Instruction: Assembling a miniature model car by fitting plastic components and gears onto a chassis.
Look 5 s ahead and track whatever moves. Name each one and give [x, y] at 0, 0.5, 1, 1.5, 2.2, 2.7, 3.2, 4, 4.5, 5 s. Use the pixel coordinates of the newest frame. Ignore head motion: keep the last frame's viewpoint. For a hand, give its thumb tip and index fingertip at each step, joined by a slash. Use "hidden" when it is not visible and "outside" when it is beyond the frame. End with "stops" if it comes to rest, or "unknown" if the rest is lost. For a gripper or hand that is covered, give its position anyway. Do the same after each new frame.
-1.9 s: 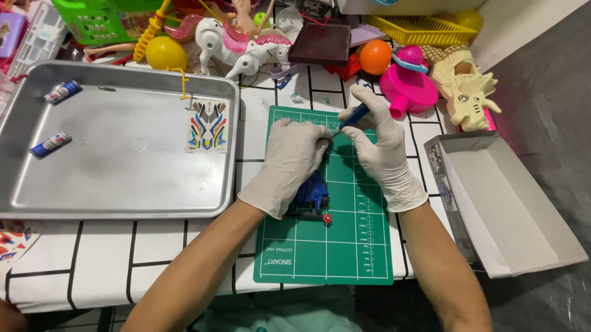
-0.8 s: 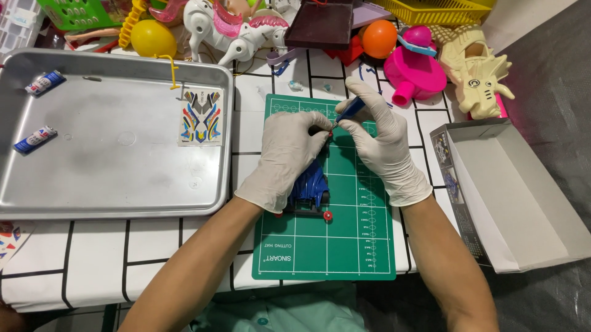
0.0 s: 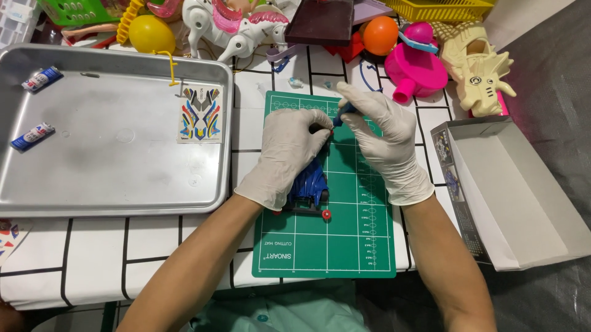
blue screwdriver: [343, 113] [341, 115] [339, 123] [344, 116] [312, 104] [290, 105] [287, 109] [287, 115] [282, 122] [282, 121]
left hand: [325, 131]/[329, 126] [324, 132]/[330, 127] [323, 134]/[330, 128] [324, 133]/[331, 127] [276, 131]/[280, 126] [286, 129]/[281, 127] [292, 135]/[279, 127] [278, 125]/[283, 118] stops
right hand: [339, 111]/[341, 85] [345, 106]/[338, 88] [339, 115]/[336, 95] [340, 117]/[342, 88] [305, 113]/[315, 64] [285, 114]/[284, 69] [285, 113]/[283, 73] [296, 107]/[284, 88] [285, 113]/[278, 93] [286, 113]/[275, 98]

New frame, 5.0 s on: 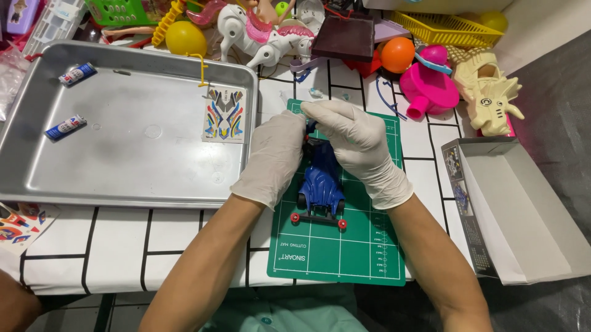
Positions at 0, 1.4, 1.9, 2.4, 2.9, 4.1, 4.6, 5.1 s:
blue screwdriver: [310, 125] [359, 128] [355, 135] [361, 136] stops
blue model car: [320, 180] [320, 177] [320, 177] [320, 179] [330, 165] [363, 154] [376, 149] [391, 157]
left hand: [297, 134]/[297, 129] [296, 134]/[300, 120] [307, 123]/[296, 115] [319, 143]/[301, 136] [339, 165]/[311, 105] [375, 165]/[359, 129] [384, 160]/[367, 151] [399, 172]/[381, 158]
right hand: [311, 119]/[304, 104] [360, 136]/[359, 119] [366, 136]/[361, 123] [341, 170]/[341, 150] [336, 164]/[345, 137] [364, 142]/[369, 126] [387, 124]/[387, 113] [380, 167]/[385, 131]

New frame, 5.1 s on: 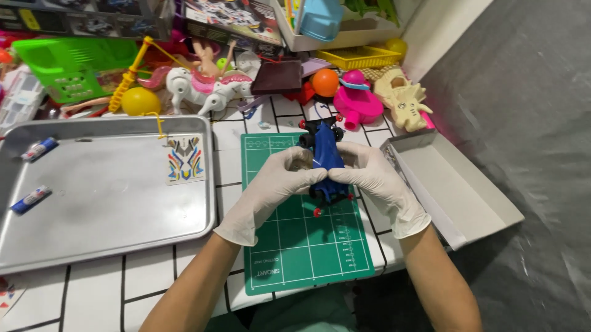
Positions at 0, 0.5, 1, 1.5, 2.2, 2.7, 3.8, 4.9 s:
blue model car: [326, 162] [465, 149] [429, 173] stops
colorful sticker sheet: [185, 159] [185, 159] [185, 159] [185, 159] [175, 163] [176, 173] [166, 172] [445, 150]
left hand: [332, 173]/[320, 166] [329, 163]/[329, 165] [326, 161]/[328, 156] [184, 149]/[175, 126] [177, 188]/[156, 130] [166, 200]/[148, 166] [165, 187]/[147, 159] [340, 195]/[348, 181]
right hand: [316, 172]/[317, 143] [462, 157]/[466, 132] [424, 170]/[431, 158] [462, 176]/[462, 162] [426, 209]/[425, 194] [213, 181]/[199, 164] [178, 165]/[174, 155] [446, 149]/[451, 126]

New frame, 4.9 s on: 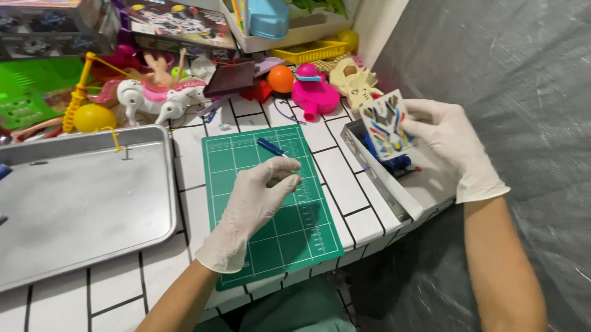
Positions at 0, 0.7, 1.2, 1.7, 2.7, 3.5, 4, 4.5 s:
blue model car: [388, 157] [388, 157] [388, 157] [388, 157] [342, 153] [268, 215] [264, 229] [264, 229]
colorful sticker sheet: [388, 124] [409, 145] [410, 145] [410, 145] [370, 146] [285, 193] [263, 190] hidden
plain cardboard box base: [411, 175] [411, 175] [411, 175] [411, 175] [367, 165] [277, 212] [254, 210] [224, 197]
printed model car box lid: [374, 175] [374, 175] [374, 175] [374, 175] [417, 163] [437, 171] [336, 163] [292, 188]
left hand: [296, 181]/[302, 167] [311, 188]/[317, 181] [317, 191]/[323, 184] [372, 173]/[364, 147] [335, 155]/[330, 140] [245, 208]/[244, 180] [227, 216]/[208, 186] [246, 221]/[233, 187]
right hand: [390, 124]/[393, 102] [422, 136]/[415, 126] [425, 142]/[419, 135] [447, 153]/[443, 155] [422, 161]/[414, 170] [493, 223]/[473, 212] [426, 204]/[418, 191] [362, 221]/[345, 191]

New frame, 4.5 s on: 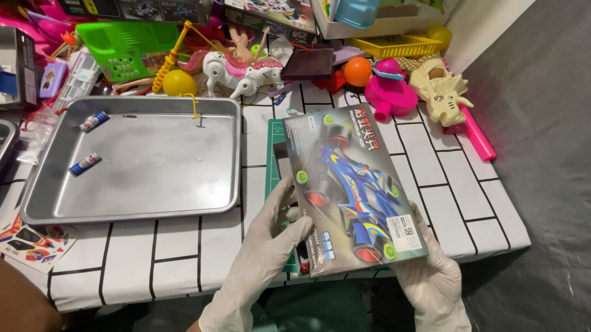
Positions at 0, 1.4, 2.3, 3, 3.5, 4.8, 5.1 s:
plain cardboard box base: [286, 184] [268, 206] hidden hidden hidden hidden hidden
printed model car box lid: [353, 189] [319, 202] [320, 200] [324, 203] [321, 195] stops
left hand: [308, 217]/[294, 175] [284, 238]/[262, 198] [296, 258]/[273, 199] [282, 273]/[291, 251] [266, 258]/[284, 242] [293, 268]/[290, 224] [317, 222]/[296, 171]
right hand: [425, 243]/[409, 205] [380, 261]/[379, 216] [387, 265]/[386, 229] [364, 273]/[371, 234] [357, 268]/[369, 233] [359, 288]/[356, 238] [332, 233]/[345, 167]

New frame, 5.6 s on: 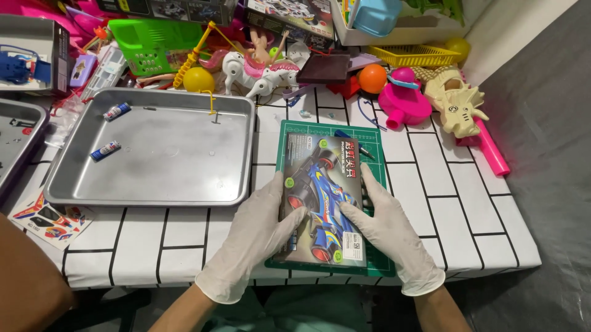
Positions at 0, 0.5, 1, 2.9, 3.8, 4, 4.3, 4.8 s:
printed model car box lid: [322, 198] [328, 194] [327, 174] [329, 177] [366, 172] [377, 221] outside outside
left hand: [307, 211]/[282, 172] [315, 202]/[290, 159] [305, 185]/[280, 149] [294, 199]/[285, 170] [336, 184]/[313, 149] [320, 215]/[321, 179] [220, 304]/[251, 236] [199, 252]/[246, 244]
right hand: [339, 211]/[361, 165] [337, 205]/[350, 162] [346, 203]/[353, 165] [362, 193]/[365, 178] [399, 199]/[393, 187] [411, 265]/[391, 246] outside unknown

